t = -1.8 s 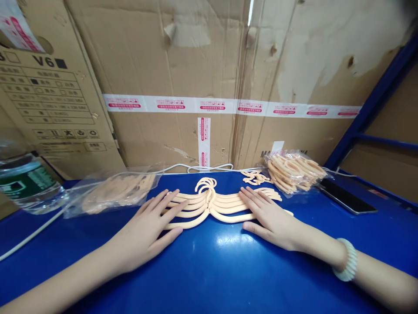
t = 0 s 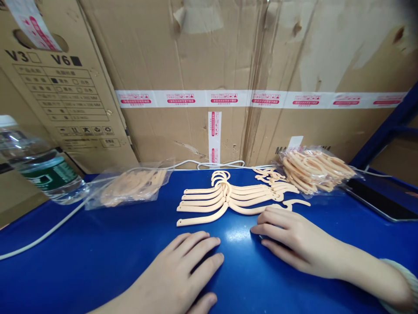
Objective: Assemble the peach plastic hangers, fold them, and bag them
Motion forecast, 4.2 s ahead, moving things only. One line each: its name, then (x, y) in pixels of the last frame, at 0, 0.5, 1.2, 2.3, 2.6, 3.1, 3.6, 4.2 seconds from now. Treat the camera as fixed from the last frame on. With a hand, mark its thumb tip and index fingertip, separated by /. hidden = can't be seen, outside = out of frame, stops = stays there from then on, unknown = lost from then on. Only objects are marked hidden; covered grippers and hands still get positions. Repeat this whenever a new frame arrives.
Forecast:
small peach hanger end piece: hidden hidden hidden (273, 166) (248, 175) (175, 216) (161, 206) (149, 211)
left hand: (209, 291)/(224, 259) (210, 285)/(224, 248) (206, 274)/(221, 256) (207, 294)/(230, 288) (213, 281)/(226, 255) (191, 219)/(188, 232) (184, 206)/(180, 215) (181, 212)/(178, 213)
right hand: (265, 240)/(252, 238) (265, 239)/(252, 238) (281, 181)/(273, 180) (279, 163)/(277, 169) (260, 172)/(259, 175) (229, 209)/(227, 202) (228, 202)/(229, 181) (250, 209)/(253, 215)

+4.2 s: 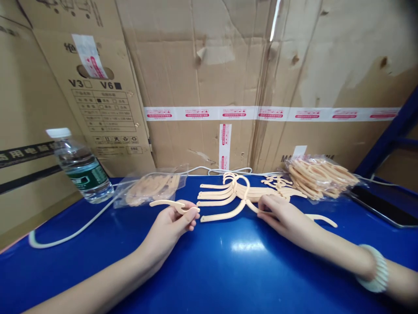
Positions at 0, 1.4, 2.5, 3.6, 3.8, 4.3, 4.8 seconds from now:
peach plastic folding hanger: (245, 200) (263, 209) (253, 217) (244, 219) stops
small peach hanger end piece: (176, 206) (189, 211) (180, 210) (180, 234) (178, 235) (178, 229) (177, 227)
left hand: (204, 208)/(198, 210) (209, 220)/(205, 225) (209, 217)/(197, 221) (227, 303)/(252, 267) (221, 287)/(240, 249) (220, 284)/(237, 247) (221, 285)/(236, 249)
right hand: (261, 210)/(263, 215) (274, 214)/(265, 213) (274, 225)/(262, 220) (262, 229)/(254, 234) (262, 228)/(254, 231) (265, 227)/(257, 222) (319, 225)/(299, 215)

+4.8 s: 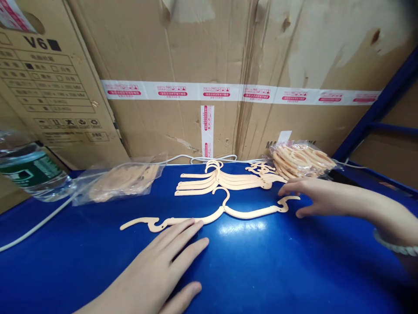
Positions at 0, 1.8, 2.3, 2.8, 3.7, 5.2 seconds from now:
peach plastic folding hanger: (217, 183) (217, 183) (217, 183) (217, 183) (217, 183) (237, 179)

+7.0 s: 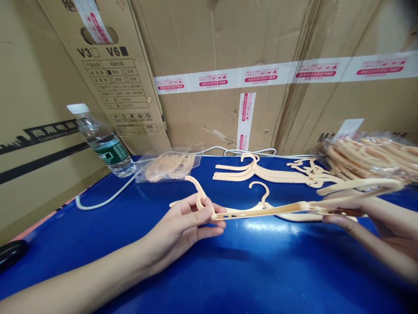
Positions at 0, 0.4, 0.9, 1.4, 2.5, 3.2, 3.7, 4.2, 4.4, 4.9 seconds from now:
peach plastic folding hanger: (313, 207) (300, 204) (294, 182) (280, 187) (272, 205) stops
small peach hanger end piece: (200, 193) (195, 189) (185, 199) (192, 207) (194, 199) stops
left hand: (218, 208)/(211, 214) (219, 207)/(206, 209) (218, 204)/(206, 206) outside/(271, 312) (228, 264)/(243, 244) (227, 265)/(242, 245) (226, 263)/(242, 247) (237, 280)/(242, 230) (226, 254)/(238, 221) (228, 257)/(242, 212)
right hand: (329, 216)/(319, 207) (327, 227)/(319, 217) (325, 230)/(315, 213) (316, 224)/(299, 209) unknown

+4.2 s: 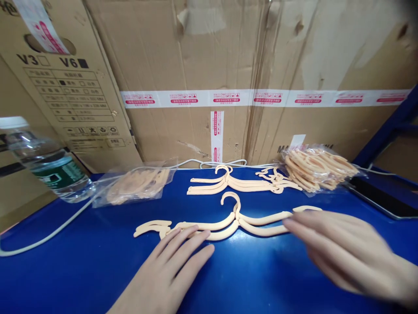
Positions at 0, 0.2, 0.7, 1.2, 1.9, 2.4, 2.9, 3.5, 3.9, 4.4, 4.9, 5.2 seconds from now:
peach plastic folding hanger: (229, 182) (229, 182) (229, 182) (229, 182) (229, 182) (229, 182) (229, 182) (228, 181) (250, 184) (267, 224) (264, 233) (261, 241)
small peach hanger end piece: hidden hidden hidden hidden (258, 170) (255, 166) (193, 256) (171, 237) (156, 222) (166, 220) (164, 223) (157, 227)
left hand: (208, 308)/(214, 248) (199, 279)/(210, 239) (200, 282)/(213, 229) (204, 295)/(220, 259) (193, 294)/(219, 253) (198, 308)/(221, 254) (212, 278)/(213, 276) (198, 243)/(192, 248) (186, 231)/(181, 236) (187, 230)/(186, 239) (188, 233)/(185, 240) (187, 239)/(175, 244)
right hand: (312, 257)/(295, 240) (281, 272)/(264, 210) (279, 271)/(257, 213) (285, 168)/(278, 171) (260, 171)/(254, 172) (254, 167)/(250, 168) outside/(226, 312) (249, 190)/(249, 193) (271, 199)/(265, 189) (285, 228)/(278, 225) (292, 234)/(277, 233) (290, 240)/(274, 238)

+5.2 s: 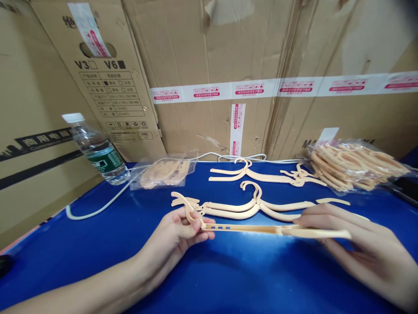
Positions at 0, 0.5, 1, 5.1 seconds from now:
peach plastic folding hanger: (285, 230) (269, 197) (264, 212) (256, 204)
left hand: (213, 220)/(203, 223) (205, 212)/(197, 211) unknown
right hand: (316, 234)/(299, 229) (304, 233)/(290, 216) (304, 236)/(299, 239) (295, 213)/(284, 214)

